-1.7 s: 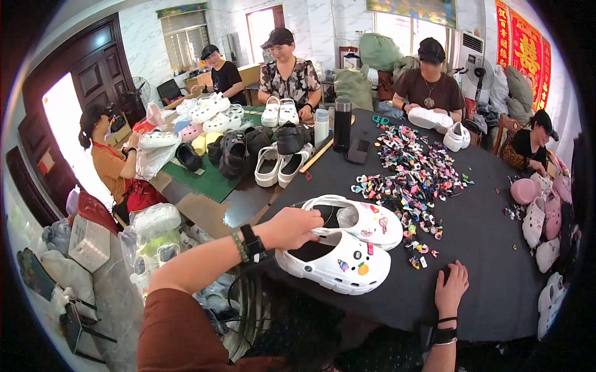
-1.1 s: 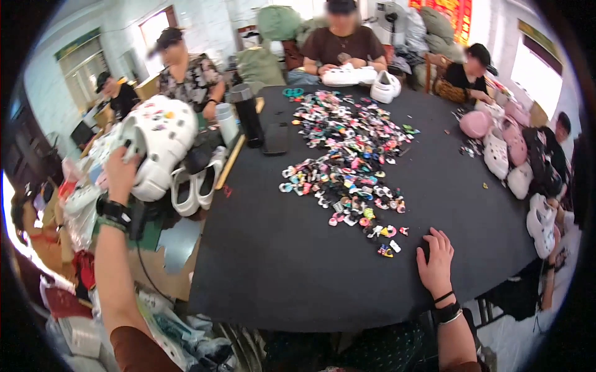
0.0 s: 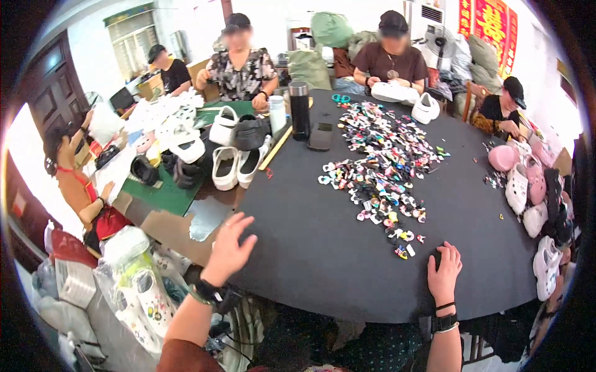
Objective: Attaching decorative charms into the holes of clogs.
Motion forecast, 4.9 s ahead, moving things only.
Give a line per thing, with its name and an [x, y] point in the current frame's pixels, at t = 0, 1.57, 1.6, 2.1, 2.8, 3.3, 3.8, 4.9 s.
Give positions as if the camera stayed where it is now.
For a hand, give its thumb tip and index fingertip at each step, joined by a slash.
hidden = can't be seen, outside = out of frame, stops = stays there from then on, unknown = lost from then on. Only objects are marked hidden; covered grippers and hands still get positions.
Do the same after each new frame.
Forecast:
white clog with pineapple charm: [154, 299] [154, 299] [154, 299] [161, 297] [143, 272] [300, 269] [294, 269] [289, 267]
white clog with round M charm: [130, 316] [130, 316] [130, 316] [134, 321] [115, 267] [325, 223] [322, 222] [318, 216]
clear plastic bag: [140, 299] [140, 299] [140, 299] [145, 306] [118, 256] [331, 247] [327, 256] [323, 242]
left hand: [253, 239]/[249, 219] [241, 267]/[239, 253] [226, 266]/[222, 253] [146, 286]/[135, 289] [93, 262]/[99, 262] [279, 258]/[290, 257] [236, 254]/[228, 231] [236, 255]/[235, 236]
right hand: [433, 260]/[441, 249] [436, 267]/[442, 255] [431, 263]/[437, 251] [429, 263]/[433, 253] [414, 275]/[420, 264] [412, 274]/[419, 264] [413, 274]/[416, 268] [315, 253]/[325, 238]

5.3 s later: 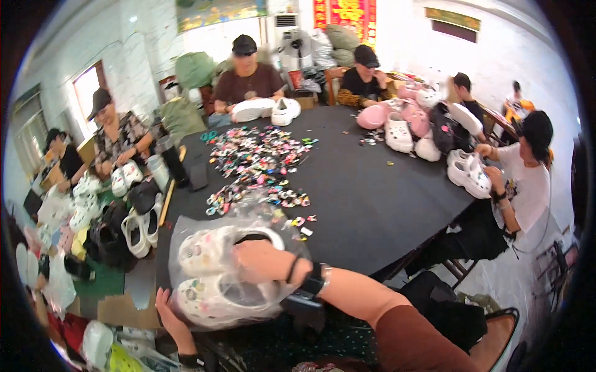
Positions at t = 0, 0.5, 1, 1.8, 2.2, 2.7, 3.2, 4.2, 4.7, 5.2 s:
white clog with pineapple charm: [223, 299] [269, 308] [289, 294] [246, 273] [249, 273] [249, 273] [249, 273] [250, 274] [201, 261] [197, 245]
white clog with round M charm: [226, 249] [257, 252] [287, 237] [263, 227] [268, 232] [268, 232] [268, 232] [267, 236] [243, 255] [235, 259]
clear plastic bag: [237, 265] [278, 277] [149, 289] [165, 268] [166, 267] [146, 285] [71, 247] [98, 276] stops
left hand: [161, 302]/[160, 289] [203, 297]/[203, 297] [107, 327]/[107, 319] [187, 312]/[164, 303] [164, 314]/[155, 309] [134, 318]/[135, 317] [46, 248]/[42, 244] [250, 300]/[216, 270] [167, 268]/[166, 258] [210, 283]/[187, 255]
right hand: [244, 270]/[241, 263] [305, 275]/[296, 272] [330, 266]/[323, 262] [277, 254]/[280, 245] [311, 230]/[308, 225] [337, 230]/[336, 227] [331, 237]/[329, 238] [311, 241]/[307, 233] [260, 325]/[260, 293] [243, 336]/[238, 304]

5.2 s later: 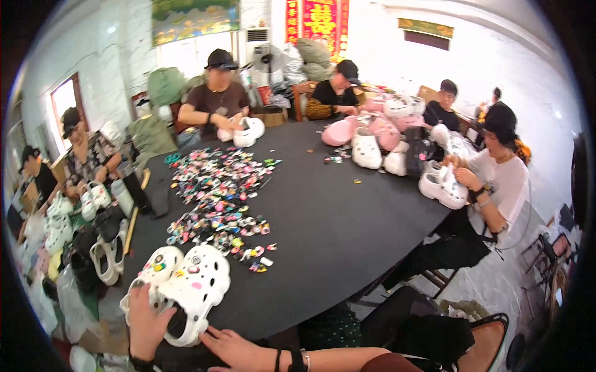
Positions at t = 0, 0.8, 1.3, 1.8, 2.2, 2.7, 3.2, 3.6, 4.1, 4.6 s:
white clog with pineapple charm: [156, 277] [156, 269] [157, 268] [173, 249] [175, 249] [170, 251] [171, 250] [173, 250] [182, 248] [179, 246]
white clog with round M charm: [196, 290] [189, 302] [195, 302] stops
pink bow charm: [184, 306] [184, 306] [184, 306] [184, 306] [184, 306] [184, 243] [185, 242] [183, 240] [214, 206] hidden
left hand: [172, 315]/[148, 287] [158, 301]/[160, 287] [143, 267]/[152, 269] [171, 256]/[173, 251] [180, 252]/[186, 249] [180, 255]/[183, 255] [183, 257]/[186, 254] [183, 256]/[186, 255] [180, 250]/[183, 252] [174, 240]/[183, 241]
right hand: [211, 367]/[202, 336] [227, 353]/[216, 340] [222, 281]/[221, 278] [198, 239]/[196, 235] [200, 247]/[192, 233] [195, 255]/[189, 240] [193, 251]/[190, 239] [190, 240]/[189, 238] [224, 207]/[225, 205] [205, 260]/[199, 243]

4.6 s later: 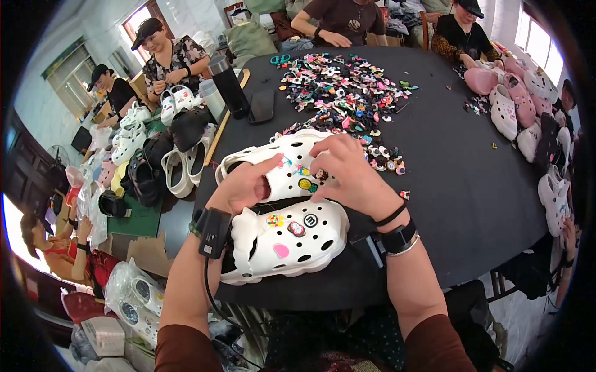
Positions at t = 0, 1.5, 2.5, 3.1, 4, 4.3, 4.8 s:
left hand: [280, 159]/[291, 160] [283, 171]/[290, 164] [284, 170]/[285, 174] [287, 162]/[291, 168] [281, 164]/[287, 163] [281, 159]/[288, 159] [222, 185]/[224, 188]
right hand: [318, 193]/[318, 170] [308, 178]/[307, 174] [300, 182]/[301, 174] [303, 180]/[301, 173] [306, 182]/[309, 178] [304, 181]/[307, 178] [316, 169]/[311, 149]

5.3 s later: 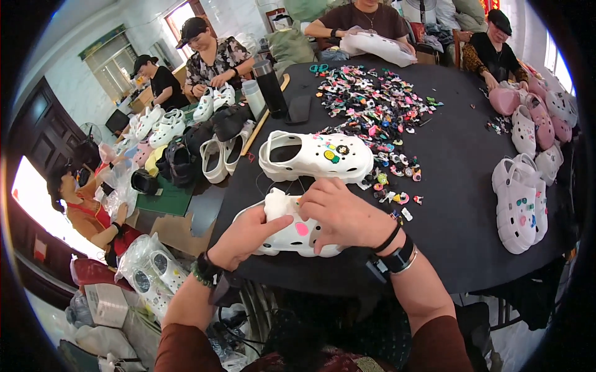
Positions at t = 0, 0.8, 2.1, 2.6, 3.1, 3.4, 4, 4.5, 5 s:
white clog with round M charm: [293, 228] [292, 225] [294, 224] [302, 213] [300, 216] [300, 215] [301, 214] [302, 213] [294, 214]
pink heart charm: [302, 228] [295, 219] [295, 220] [328, 198] hidden hidden hidden hidden hidden
left hand: [286, 217]/[292, 216] [287, 212]/[294, 207] [291, 209]/[295, 201] [294, 198]/[298, 191] [297, 199]/[301, 196] [297, 199]/[302, 196] [261, 197]/[276, 199] [283, 232]/[298, 219] [280, 231]/[301, 219]
right hand: [316, 248]/[309, 219] [296, 226]/[301, 221] [302, 233]/[305, 227] [336, 201]/[335, 198] [320, 219]/[320, 212] [321, 226]/[315, 218] [336, 191]/[334, 187] [348, 171]/[344, 173] [337, 176]/[338, 176]

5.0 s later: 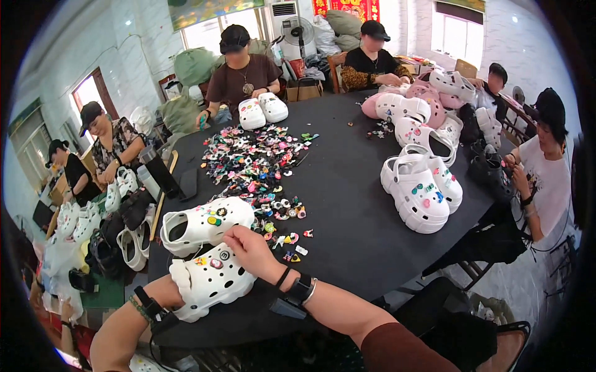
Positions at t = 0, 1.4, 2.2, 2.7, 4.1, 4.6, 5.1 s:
white clog with pineapple charm: [208, 226] [208, 226] [208, 226] [208, 226] [208, 226] [213, 216] [172, 245]
white clog with round M charm: [210, 281] [195, 287] [201, 293] [201, 293] [202, 279] [215, 256] [190, 281]
left hand: [202, 300]/[215, 284] [158, 302]/[162, 293] [287, 365]/[300, 355] [260, 352]/[268, 345] [166, 266]/[163, 260] [171, 248]/[178, 226] [152, 280]/[150, 272]
right hand: [226, 239]/[228, 239] [221, 266]/[214, 264] [288, 328]/[278, 359] [402, 306]/[399, 309] [340, 271]/[334, 262] [330, 270]/[330, 266] [335, 271]/[335, 268]

